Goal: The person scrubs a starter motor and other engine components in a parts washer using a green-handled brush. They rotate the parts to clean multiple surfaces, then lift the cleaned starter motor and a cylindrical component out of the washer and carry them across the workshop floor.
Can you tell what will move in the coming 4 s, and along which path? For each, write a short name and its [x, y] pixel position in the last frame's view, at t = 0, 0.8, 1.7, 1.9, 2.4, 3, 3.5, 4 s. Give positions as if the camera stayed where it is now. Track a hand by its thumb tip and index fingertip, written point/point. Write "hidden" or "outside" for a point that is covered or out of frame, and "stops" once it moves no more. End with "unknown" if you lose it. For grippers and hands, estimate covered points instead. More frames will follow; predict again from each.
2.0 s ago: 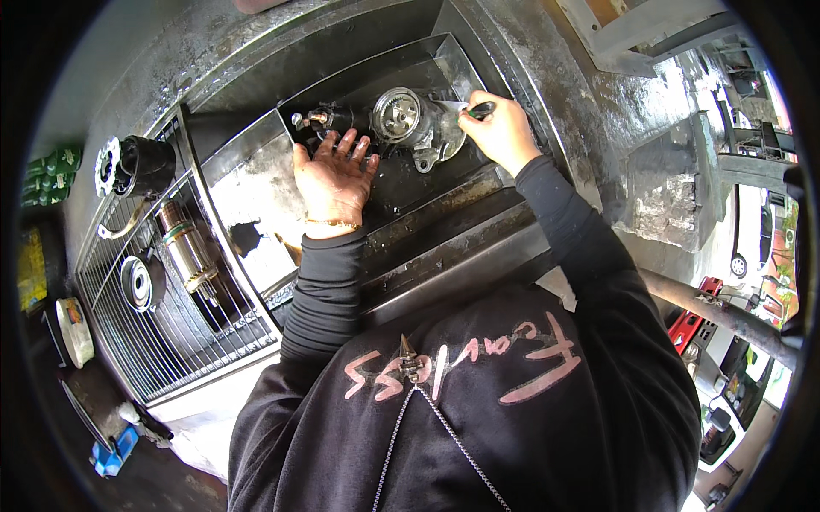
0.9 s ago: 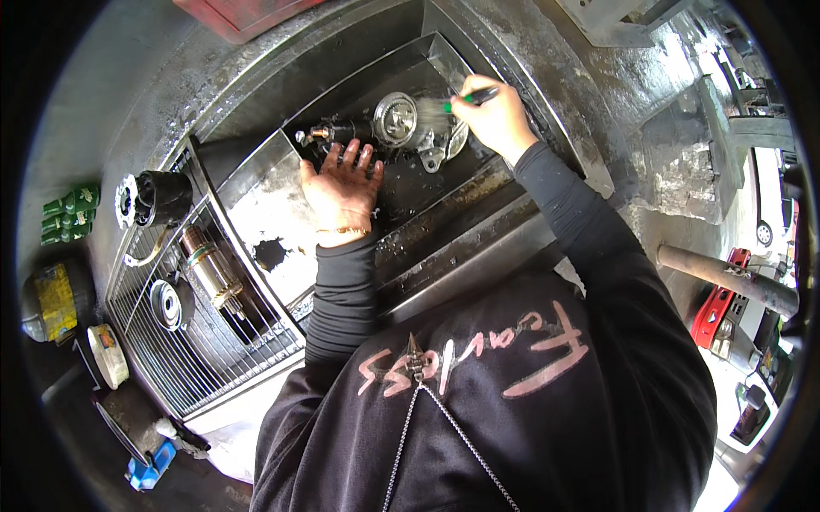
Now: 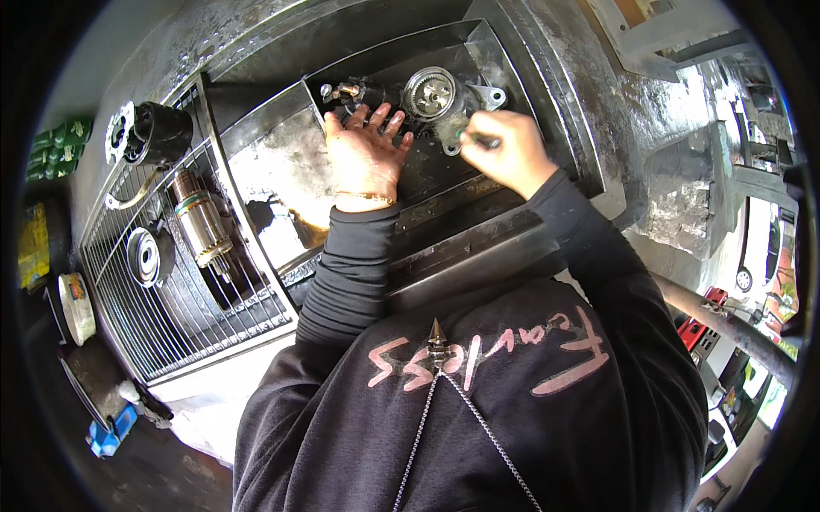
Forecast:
green-handled brush: [470, 136] [544, 130] [576, 164] [591, 172] [578, 169] [576, 131] [499, 83] [461, 67]
starter motor housing with solenoid: [429, 102] [429, 102] [427, 110] [422, 112] [427, 125] [447, 114] [426, 125] [421, 126]
left hand: [326, 113]/[362, 107] [340, 112]/[359, 108] [426, 51]/[401, 58] [430, 68]/[413, 67] [428, 106]/[392, 97] [452, 120]/[441, 92] [421, 157]/[391, 108] [419, 160]/[393, 109]
right hand: [465, 141]/[481, 139] [544, 130]/[549, 122] [575, 175]/[575, 158] [589, 184]/[589, 169] [576, 182]/[576, 166] [579, 146]/[579, 129] [501, 91]/[500, 82] [455, 73]/[456, 58]

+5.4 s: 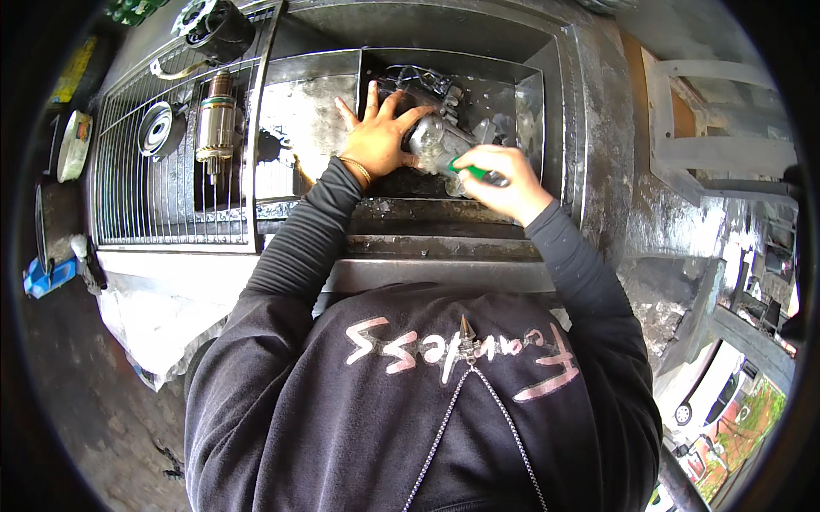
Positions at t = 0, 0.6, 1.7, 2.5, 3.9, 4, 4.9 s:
green-handled brush: [464, 166] [498, 124] [482, 161] [491, 85] [486, 92] [485, 92] [505, 105]
left hand: [416, 164]/[431, 109] [420, 163]/[432, 108] [419, 163]/[431, 109] [419, 165]/[426, 109] [418, 170]/[425, 118] [419, 170]/[426, 118] [438, 151]/[433, 106]
right hand: [469, 183]/[465, 173] [496, 131]/[499, 121] [482, 169]/[486, 161] [475, 91]/[482, 85] [471, 94]/[475, 91] [477, 92]/[482, 90] [501, 105]/[505, 100]

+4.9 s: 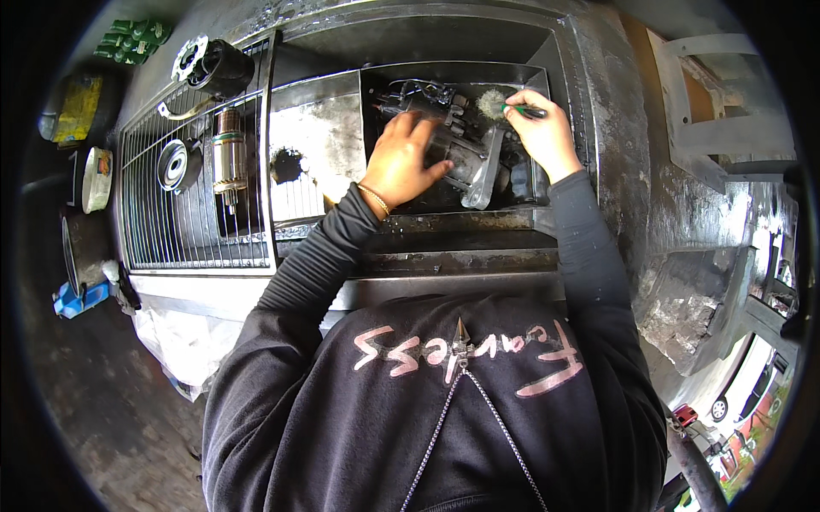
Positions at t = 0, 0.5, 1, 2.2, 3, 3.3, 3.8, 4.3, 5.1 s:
green-handled brush: [510, 109] [580, 167] [590, 192] [549, 151] [505, 122] [452, 189] [426, 204] [423, 203] [518, 180]
starter motor housing with solenoid: [455, 145] [457, 155] [458, 153] [464, 156] [435, 191] [427, 193] [425, 185] [425, 186] [432, 185]
left hand: [447, 164]/[437, 119] [503, 146]/[480, 122] [488, 136]/[481, 129] [435, 129]/[437, 129] [398, 168]/[401, 162] [379, 157]/[400, 155] [342, 166]/[399, 157] [343, 167]/[399, 157] [394, 155]/[393, 156]
right hand: [505, 110]/[510, 104] [574, 169]/[579, 163] [586, 194]/[590, 190] [535, 154]/[541, 150] [504, 122]/[504, 126] [451, 198]/[447, 186] [428, 216]/[435, 202] [427, 212]/[432, 200] [520, 179]/[526, 179]

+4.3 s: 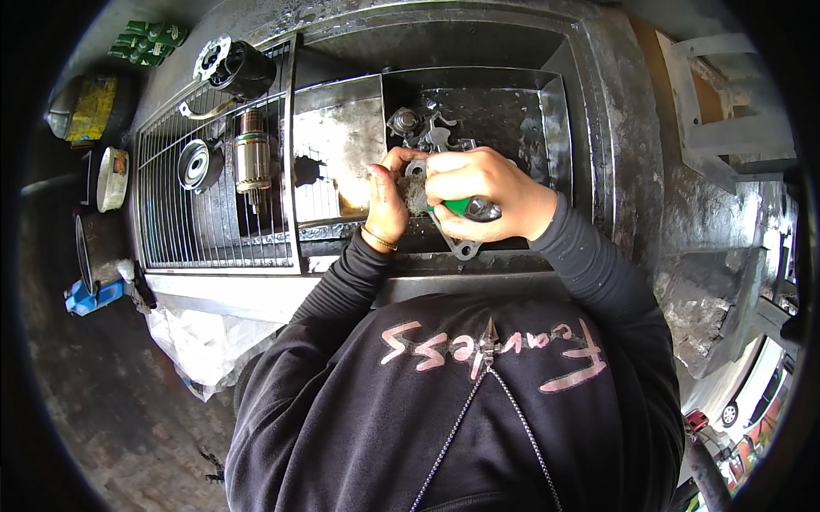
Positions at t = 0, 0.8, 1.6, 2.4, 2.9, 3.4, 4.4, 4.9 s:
green-handled brush: [450, 202] [539, 181] [538, 200] [478, 265] [535, 249] [525, 126] [473, 125] [509, 128]
left hand: [369, 168]/[422, 158] [418, 157]/[417, 158] [412, 154]/[412, 156] [423, 148]/[421, 151] [423, 149]/[422, 153] [427, 156]/[424, 158] [430, 164]/[426, 166] [434, 167]/[430, 169]
right hand: [453, 211]/[458, 199] [540, 181]/[546, 181] [536, 209]/[546, 208] [482, 279]/[492, 273] [529, 251]/[536, 248] [516, 134]/[520, 129] [485, 133]/[478, 118] [498, 128]/[507, 122]

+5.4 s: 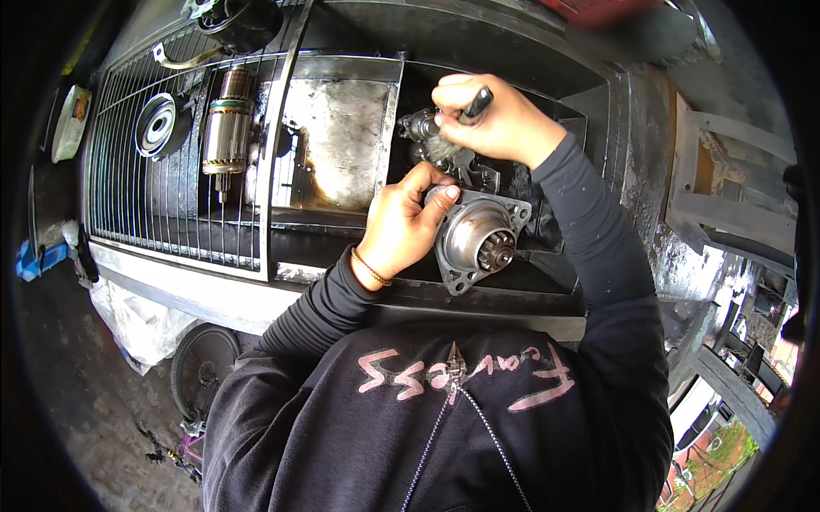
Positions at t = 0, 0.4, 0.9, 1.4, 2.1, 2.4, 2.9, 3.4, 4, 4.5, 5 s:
green-handled brush: [459, 124] [444, 135] [444, 110] [475, 94] [539, 152] [528, 142] [508, 151] [511, 162] [469, 166] [463, 168] [464, 150]
left hand: [454, 192]/[445, 185] [455, 191]/[445, 186] [454, 192]/[445, 188] [457, 191]/[449, 187] [446, 192]/[438, 189] [437, 190]/[433, 189] [431, 189]/[428, 185] [433, 189]/[430, 186] stops
right hand: [438, 121]/[454, 113] [430, 147]/[440, 135] [434, 120]/[456, 108] [451, 99]/[479, 98] [520, 142]/[529, 153] [508, 122]/[525, 143] [489, 140]/[509, 147] [491, 150]/[511, 155] [469, 176]/[479, 168] [473, 180]/[479, 168] [468, 165]/[462, 149]

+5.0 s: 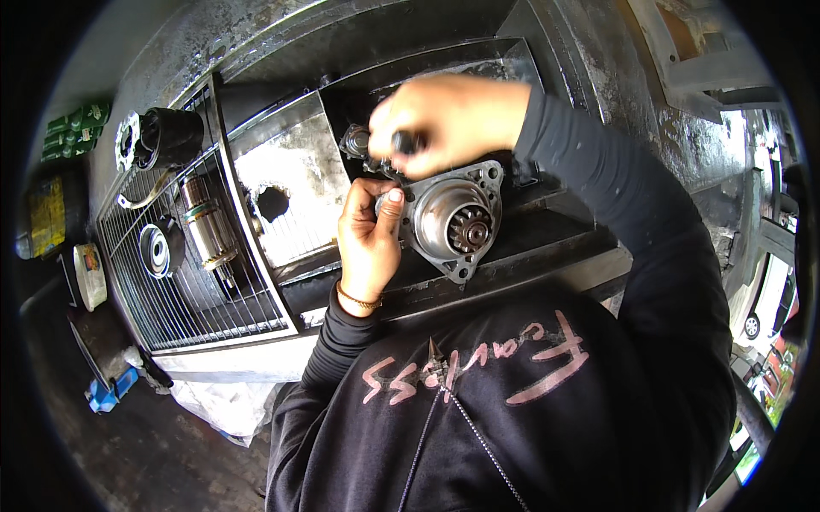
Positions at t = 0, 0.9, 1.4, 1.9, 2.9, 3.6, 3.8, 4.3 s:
green-handled brush: [400, 145] [466, 107] [466, 107] hidden hidden hidden hidden hidden
starter motor housing with solenoid: [439, 206] [441, 198] [440, 181] [436, 170] [453, 135] [461, 185] [469, 182] [470, 162]
left hand: [395, 189]/[394, 190] [407, 179]/[403, 180] [399, 161]/[395, 164] [363, 151]/[380, 166] [367, 122]/[382, 112] [387, 168]/[433, 152] [398, 159]/[452, 156] [401, 164]/[448, 153]
right hand: [412, 156]/[397, 144] [480, 101]/[477, 115] [468, 131]/[479, 147] [451, 105]/[472, 130] [483, 72]/[496, 37] [448, 136]/[450, 73] [449, 134]/[456, 72] [435, 221]/[413, 204]

